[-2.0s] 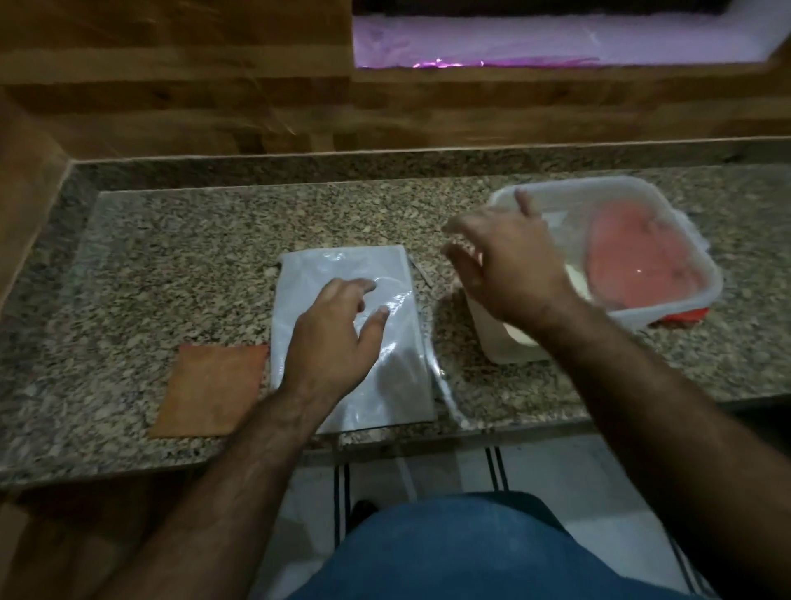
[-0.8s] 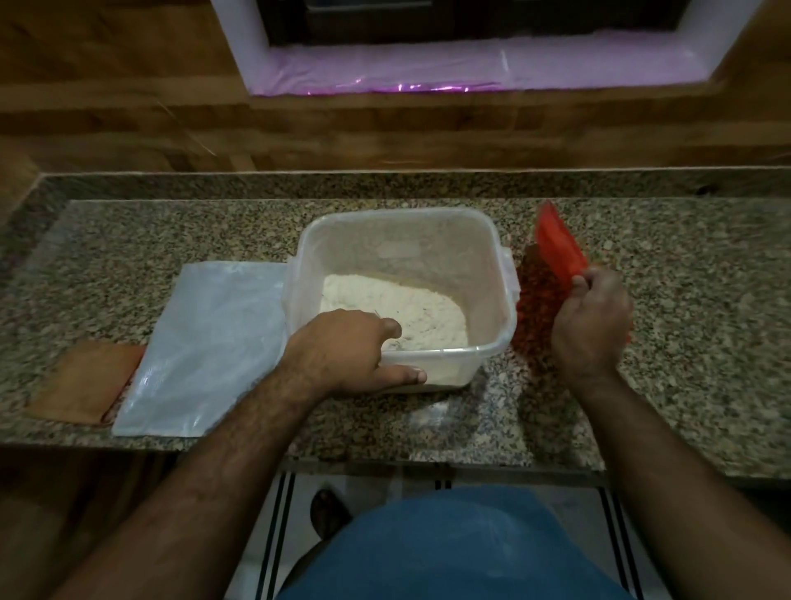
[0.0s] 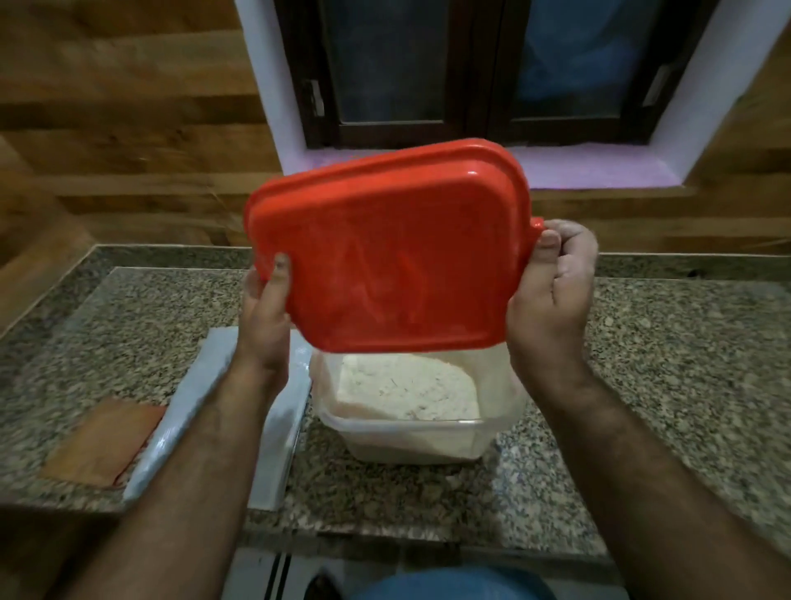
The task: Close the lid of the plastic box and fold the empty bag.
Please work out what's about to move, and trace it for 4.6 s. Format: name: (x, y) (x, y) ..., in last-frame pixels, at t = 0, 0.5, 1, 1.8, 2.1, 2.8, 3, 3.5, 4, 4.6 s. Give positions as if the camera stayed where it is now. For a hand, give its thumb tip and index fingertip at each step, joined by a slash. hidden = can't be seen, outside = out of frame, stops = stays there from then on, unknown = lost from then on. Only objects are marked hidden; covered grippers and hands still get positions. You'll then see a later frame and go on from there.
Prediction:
translucent plastic box: (414, 396) (414, 396) (414, 396) (414, 396) (405, 419) (423, 304) (425, 295) (432, 292) stops
red box lid: (395, 250) (413, 337) (417, 355) (419, 356) (419, 354) (424, 241) (428, 231) stops
white plastic bag: (210, 408) (210, 408) (210, 408) (210, 408) (210, 408) (210, 408) (210, 408) (210, 408) (231, 410) (234, 401)
left hand: (285, 251)/(288, 249) (337, 294)/(318, 322) (356, 311)/(343, 339) (358, 324)/(315, 324) (368, 356)/(351, 335) (418, 253)/(393, 236) (411, 239)/(390, 220) (281, 388)/(262, 377) (194, 391)/(194, 389) (189, 393)/(193, 380)
right hand: (552, 232)/(534, 231) (489, 312)/(512, 318) (483, 328)/(498, 339) (465, 333)/(512, 329) (442, 367)/(499, 331) (442, 241)/(487, 228) (442, 229)/(486, 220) (353, 399)/(365, 388) (278, 411)/(306, 402) (310, 386)/(304, 391)

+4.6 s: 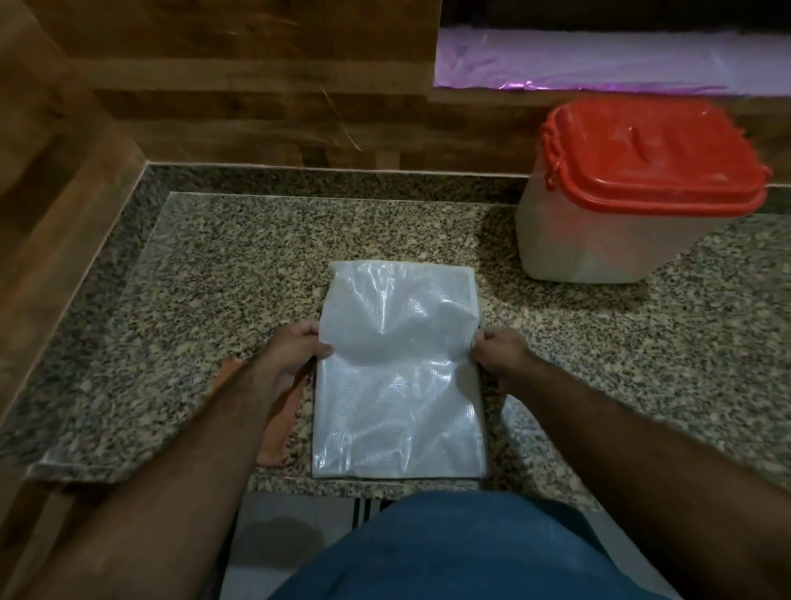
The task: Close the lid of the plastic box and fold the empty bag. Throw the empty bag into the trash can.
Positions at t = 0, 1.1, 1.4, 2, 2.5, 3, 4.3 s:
white plastic bag: (399, 369) (387, 393) (389, 401) (392, 394) (413, 319) (423, 373) outside
left hand: (330, 356)/(332, 341) (316, 387)/(322, 376) (320, 360)/(326, 365) (377, 361)/(386, 350) (380, 323)/(377, 301) (345, 347)/(362, 337) outside
right hand: (475, 348)/(470, 354) (475, 371)/(467, 351) (494, 396)/(472, 392) (504, 338)/(491, 329) (451, 339)/(444, 300) (451, 325)/(459, 325) outside

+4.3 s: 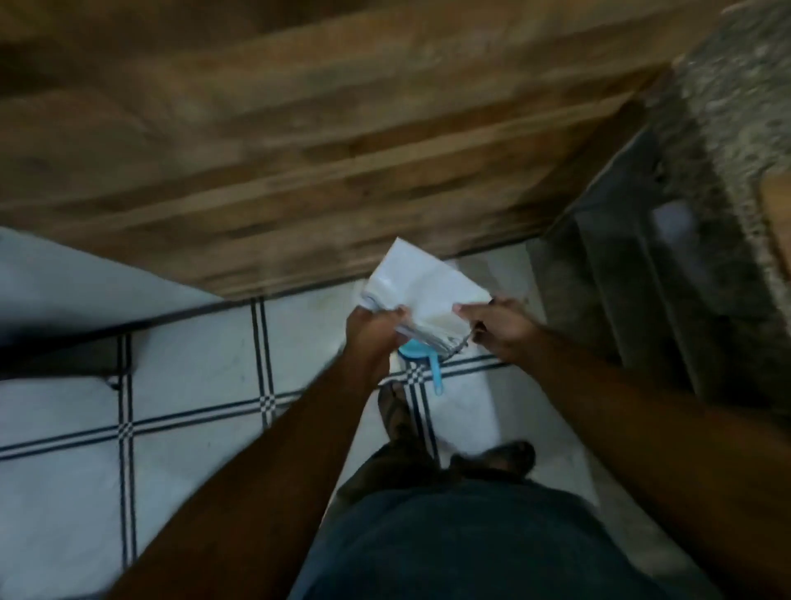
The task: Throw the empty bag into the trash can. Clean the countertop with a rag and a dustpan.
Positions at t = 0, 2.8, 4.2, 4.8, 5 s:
white plastic bag: (423, 294) (442, 327) hidden hidden hidden
orange rag: (779, 216) (779, 216) outside outside outside
blue dustpan: (421, 353) (552, 309) outside outside outside
left hand: (414, 315)/(400, 302) (455, 295)/(465, 290) outside outside outside
right hand: (454, 314)/(456, 306) (533, 355)/(536, 371) outside outside outside

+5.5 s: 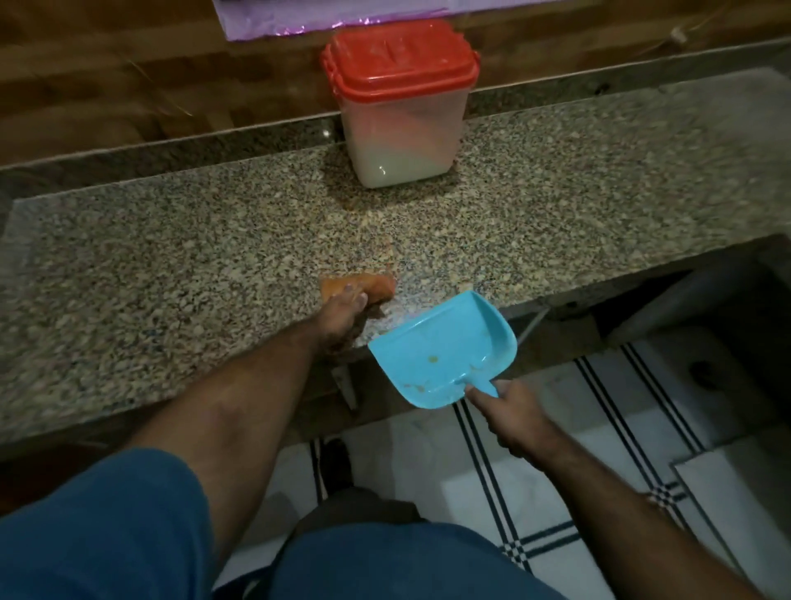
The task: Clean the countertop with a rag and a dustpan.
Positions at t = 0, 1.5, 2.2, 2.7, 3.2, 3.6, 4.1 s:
orange rag: (358, 291) (365, 274) (419, 242) (489, 241) (492, 279) (399, 301) (485, 287)
blue dustpan: (444, 351) (441, 360) (462, 349) (486, 341) (491, 339) (462, 352) (481, 352)
left hand: (366, 293)/(367, 286) (350, 274)/(359, 270) (407, 240)/(410, 253) (487, 233)/(490, 240) (480, 276)/(476, 281) (412, 310)/(423, 300) (467, 283)/(467, 295)
right hand: (468, 384)/(476, 404) (444, 385)/(448, 415) (460, 377)/(462, 402) (488, 363)/(492, 388) (498, 358)/(502, 381) (469, 370)/(474, 387) (485, 372)/(493, 393)

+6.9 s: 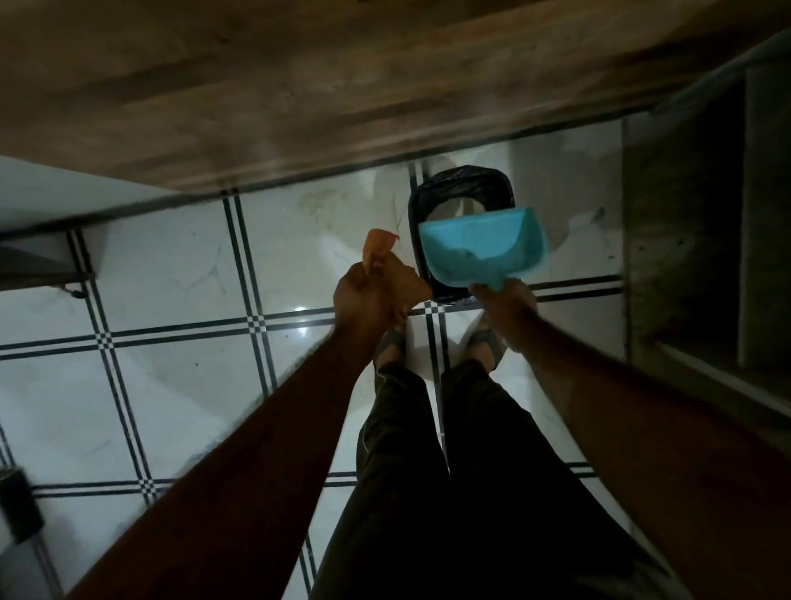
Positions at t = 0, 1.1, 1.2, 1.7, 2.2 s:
orange rag: (393, 272) (388, 273) (395, 269) (426, 276) outside
blue dustpan: (482, 249) (473, 254) (469, 255) (476, 272) (476, 272)
left hand: (375, 258)/(387, 270) (370, 262)/(379, 262) (376, 260)/(387, 262) (464, 274)/(450, 274) outside
right hand: (472, 284)/(484, 289) (470, 318)/(476, 314) (467, 318)/(473, 317) (493, 285)/(487, 303) outside

